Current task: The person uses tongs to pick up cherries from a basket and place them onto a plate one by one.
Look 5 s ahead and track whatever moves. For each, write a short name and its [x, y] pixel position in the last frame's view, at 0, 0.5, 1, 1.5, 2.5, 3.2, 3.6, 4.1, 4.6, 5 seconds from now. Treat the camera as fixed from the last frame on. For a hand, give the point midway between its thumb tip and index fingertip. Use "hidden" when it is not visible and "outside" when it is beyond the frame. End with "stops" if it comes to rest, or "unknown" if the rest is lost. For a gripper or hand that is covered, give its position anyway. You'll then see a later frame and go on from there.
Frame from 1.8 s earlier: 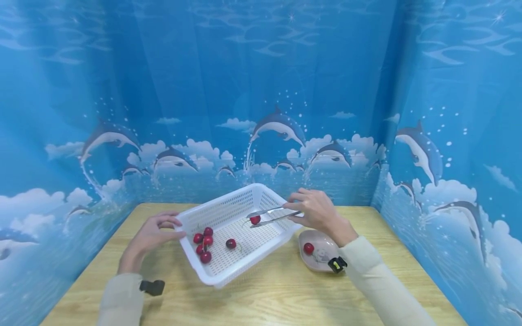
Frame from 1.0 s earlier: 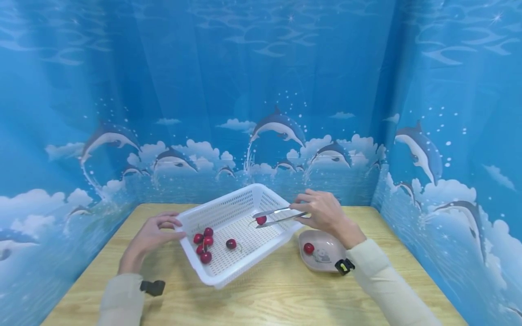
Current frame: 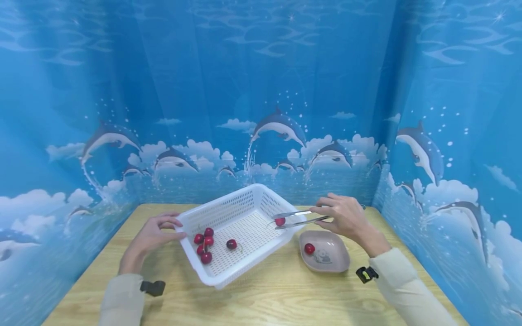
metal tongs: [307, 217] [328, 220] [346, 225] [347, 230] [347, 235] [351, 216] [340, 212] [322, 206] [296, 198] [275, 203]
bright red cherry: [280, 221] [300, 223] [317, 229] [319, 234] [318, 243] stops
right hand: [311, 218] [333, 222] [348, 228] [348, 232] [349, 236] [344, 220] [330, 214] [317, 208] [292, 201] [275, 203]

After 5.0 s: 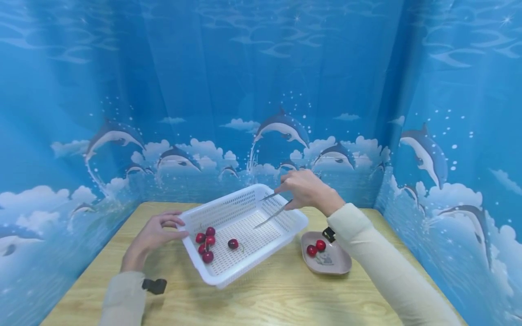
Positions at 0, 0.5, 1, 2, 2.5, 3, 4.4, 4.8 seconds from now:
metal tongs: [277, 204] [260, 211] [249, 218] [244, 226] [245, 223] [247, 218] [266, 215] [272, 214]
dark red cherry: [233, 244] [233, 244] [233, 244] [235, 241] [233, 239] [232, 234] [240, 230] [246, 228]
right hand: [278, 203] [264, 207] [256, 210] [251, 218] [250, 218] [253, 215] [267, 214] [272, 214]

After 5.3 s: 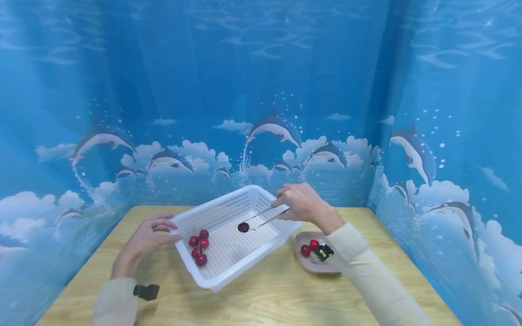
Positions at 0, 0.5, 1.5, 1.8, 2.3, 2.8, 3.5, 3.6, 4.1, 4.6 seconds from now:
metal tongs: [271, 214] [278, 212] [301, 208] [309, 207] [323, 209] [335, 212] [346, 219] [347, 220] [349, 225] [350, 228]
dark red cherry: [243, 227] [250, 225] [271, 218] [279, 217] [293, 218] [304, 221] [316, 229] [317, 231] [320, 236] [325, 239]
right hand: [273, 213] [280, 212] [304, 207] [312, 207] [326, 209] [338, 212] [347, 222] [348, 223] [350, 228] [352, 231]

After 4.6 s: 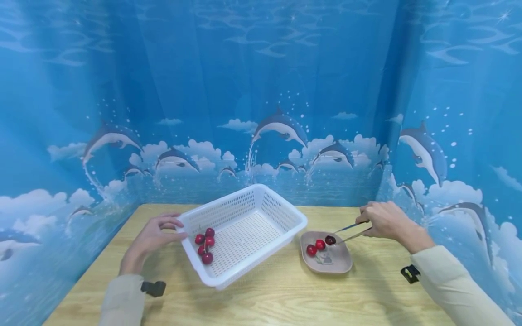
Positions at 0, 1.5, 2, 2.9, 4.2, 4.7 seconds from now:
metal tongs: [357, 229] [352, 226] [336, 203] [282, 216] [246, 232] [233, 237]
right hand: [359, 232] [355, 228] [339, 207] [284, 217] [252, 229] [241, 233]

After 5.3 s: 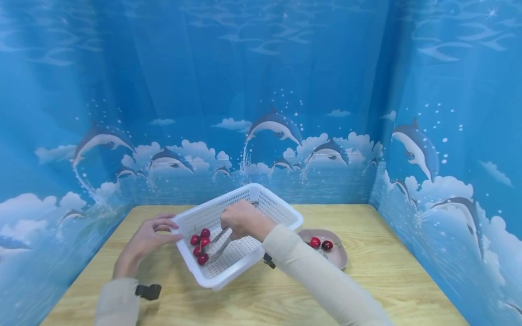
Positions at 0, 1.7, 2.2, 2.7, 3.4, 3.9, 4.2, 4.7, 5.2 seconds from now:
metal tongs: [223, 241] [237, 228] [249, 222] [257, 220] [276, 215] [292, 212] [302, 214] [316, 219] [331, 220]
red cherry: [202, 259] [217, 244] [227, 237] [231, 233] [247, 225] [260, 223] [267, 223] [279, 226] [293, 226]
right hand: [227, 237] [243, 225] [254, 220] [262, 218] [281, 214] [295, 215] [304, 215] [317, 221] [331, 223]

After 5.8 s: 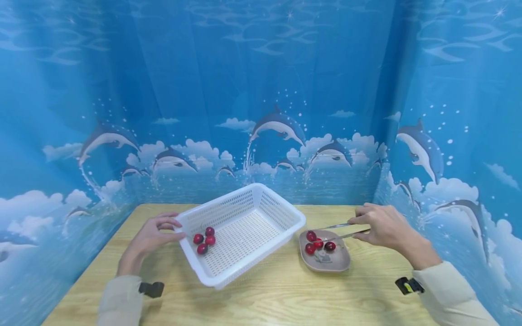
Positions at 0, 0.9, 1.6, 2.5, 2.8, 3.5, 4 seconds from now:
metal tongs: [346, 230] [348, 240] [352, 243] [350, 244] [348, 233] [335, 213] [311, 210]
red cherry: [311, 236] [318, 244] [321, 250] [321, 255] stops
right hand: [350, 233] [355, 241] [355, 245] [356, 245] [354, 235] [332, 215] [310, 211]

